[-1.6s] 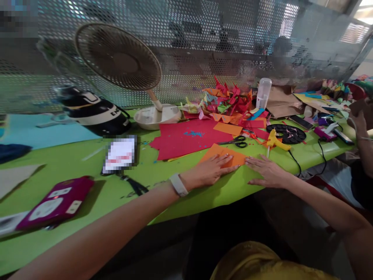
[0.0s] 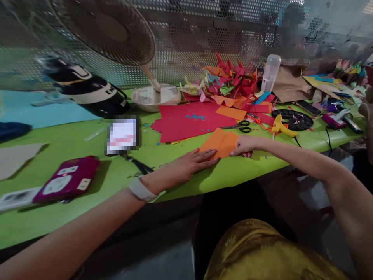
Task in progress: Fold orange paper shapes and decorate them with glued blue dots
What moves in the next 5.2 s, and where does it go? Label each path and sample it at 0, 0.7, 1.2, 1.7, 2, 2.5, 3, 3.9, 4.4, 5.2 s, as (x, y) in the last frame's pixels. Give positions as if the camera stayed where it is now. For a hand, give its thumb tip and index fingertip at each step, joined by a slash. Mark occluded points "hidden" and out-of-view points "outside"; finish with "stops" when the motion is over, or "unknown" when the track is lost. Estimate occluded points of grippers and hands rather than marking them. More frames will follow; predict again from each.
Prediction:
orange paper sheet folded into a triangle: (220, 143) (225, 144) (226, 143) (226, 146) (226, 144) (230, 121) (226, 140) (224, 144) (221, 145) (217, 140)
left hand: (187, 167)/(220, 160) (180, 170)/(214, 162) (177, 172)/(209, 163) (187, 152)/(201, 138) (203, 147)/(204, 131) (215, 125)/(218, 126) (217, 130)/(216, 132) (224, 169)/(228, 147) (202, 159)/(222, 152) (208, 153)/(217, 143)
right hand: (228, 156)/(241, 155) (257, 148)/(269, 147) (261, 143)/(270, 143) (234, 148)/(237, 133) (234, 145)/(242, 140) (231, 129)/(235, 124) (247, 133)/(244, 117) (248, 147)/(237, 141) (245, 149)/(238, 146) (229, 144)/(231, 143)

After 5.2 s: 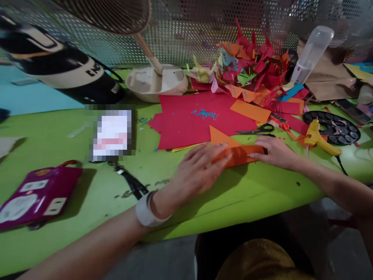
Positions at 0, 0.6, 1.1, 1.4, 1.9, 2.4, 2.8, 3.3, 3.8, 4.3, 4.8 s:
orange paper sheet folded into a triangle: (233, 149) (229, 147) (239, 164) (236, 149) (229, 144) (231, 146) (230, 142) (231, 145) (231, 143) (231, 141) (234, 152)
left hand: (222, 169)/(234, 156) (227, 174)/(233, 150) (207, 166)/(226, 156) (208, 154)/(219, 141) (219, 159)/(225, 144) (221, 157)/(225, 143) (221, 158)/(225, 147) (224, 163)/(224, 140) (222, 159)/(223, 141) (216, 154)/(218, 147) (208, 155)/(209, 152)
right hand: (248, 155)/(250, 152) (254, 157)/(254, 159) (266, 130)/(254, 126) (257, 146)/(248, 125) (253, 145)/(246, 139) (252, 149)/(247, 142) (253, 147)/(248, 141) (252, 152)/(248, 138) (253, 148)/(251, 138) (258, 145)/(255, 143) (259, 144)/(256, 142)

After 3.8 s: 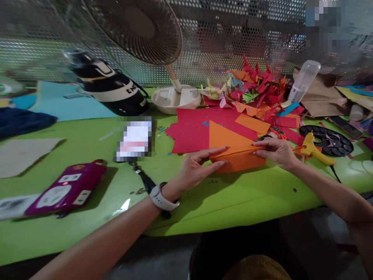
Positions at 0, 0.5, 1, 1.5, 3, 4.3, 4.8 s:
orange paper sheet folded into a triangle: (234, 149) (235, 148) (236, 156) (228, 165) (230, 169) (233, 176) (232, 175)
left hand: (226, 163)/(227, 148) (221, 158)/(223, 152) (215, 158)/(216, 155) (215, 157)/(215, 155) (221, 155)/(215, 158) (231, 161)/(240, 161) (218, 162)/(231, 156)
right hand: (253, 154)/(251, 146) (257, 152)/(254, 149) (258, 151)/(256, 149) (257, 150)/(257, 148) (257, 152)/(254, 149) (258, 160)/(254, 157) (259, 160)/(255, 157)

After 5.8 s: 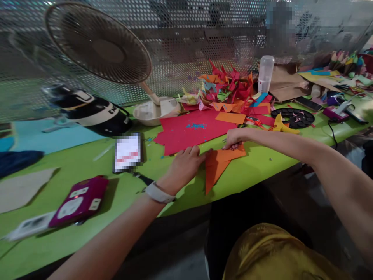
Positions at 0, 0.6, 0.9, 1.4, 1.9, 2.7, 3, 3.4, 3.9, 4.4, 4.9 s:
orange paper sheet folded into a triangle: (221, 162) (221, 161) (221, 161) (219, 163) (218, 162) (221, 155) (221, 158) (218, 157) (217, 158) (213, 149) (205, 150)
orange utility knife: (253, 119) (253, 119) (253, 119) (253, 119) (253, 119) (253, 119) (253, 119) (253, 119) (252, 117) (251, 114) (250, 112)
left hand: (197, 158)/(210, 152) (195, 157)/(212, 150) (191, 159)/(206, 154) (232, 148)/(219, 157) (211, 153)/(195, 161) (212, 152)/(202, 145) (219, 160)/(211, 146) (237, 185)/(231, 157) (234, 181)/(232, 161) (226, 168)/(229, 159) (196, 158)/(204, 149)
right hand: (223, 151)/(232, 150) (244, 140)/(252, 139) (232, 149)/(241, 149) (232, 146)/(242, 146) (232, 146)/(242, 146) (236, 152)/(237, 147) (231, 168)/(229, 164) (244, 129)/(240, 128) (252, 119)/(248, 114) (252, 118)/(249, 115) (255, 113)/(255, 109)

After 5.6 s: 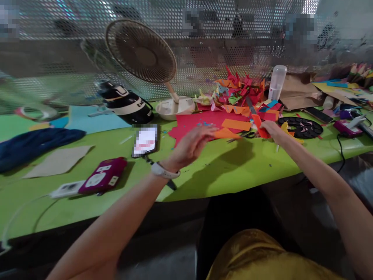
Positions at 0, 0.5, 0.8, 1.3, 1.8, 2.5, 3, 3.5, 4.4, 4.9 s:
orange paper sheet folded into a triangle: (225, 134) (230, 137) (219, 142) (220, 142) (221, 142) hidden hidden (223, 142) stops
orange utility knife: (256, 118) (251, 117) (245, 125) (246, 135) (246, 145) (246, 146) (242, 149) (246, 145) (238, 150) (231, 153)
left hand: (208, 139)/(213, 137) (235, 163)/(236, 144) (216, 168)/(222, 149) (220, 168)/(222, 148) (220, 167)/(223, 148) unknown
right hand: (260, 127)/(260, 130) (250, 132)/(249, 129) (247, 133)/(249, 128) (248, 139)/(250, 135) (247, 147)/(245, 141) (247, 149)/(243, 143) (245, 152)/(240, 146) (248, 147)/(244, 142) (241, 152)/(236, 147) (233, 156)/(230, 151)

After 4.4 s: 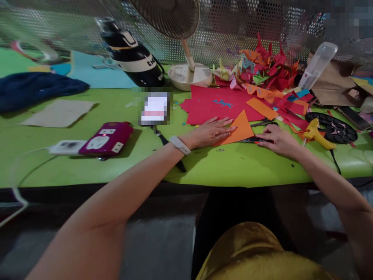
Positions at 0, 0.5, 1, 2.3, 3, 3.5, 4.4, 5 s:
orange paper sheet folded into a triangle: (240, 129) (239, 129) (238, 129) (236, 124) (237, 124) (235, 124) (233, 106) (240, 132)
orange utility knife: (256, 141) (248, 143) (242, 143) (267, 119) (277, 117) stops
narrow orange paper strip: hidden hidden hidden hidden (278, 89) (294, 96) stops
left hand: (229, 134)/(236, 129) (229, 135)/(236, 129) (228, 135)/(236, 129) (224, 135)/(218, 131) (227, 129)/(221, 117) (224, 130)/(218, 128) (220, 121)/(214, 122) (228, 142)/(228, 141)
right hand: (259, 143)/(254, 137) (250, 147)/(246, 140) (245, 147)/(242, 141) (261, 116)/(259, 111) (283, 103)/(284, 94) (269, 112)/(268, 109) (253, 132)/(249, 131) (246, 145)/(244, 138)

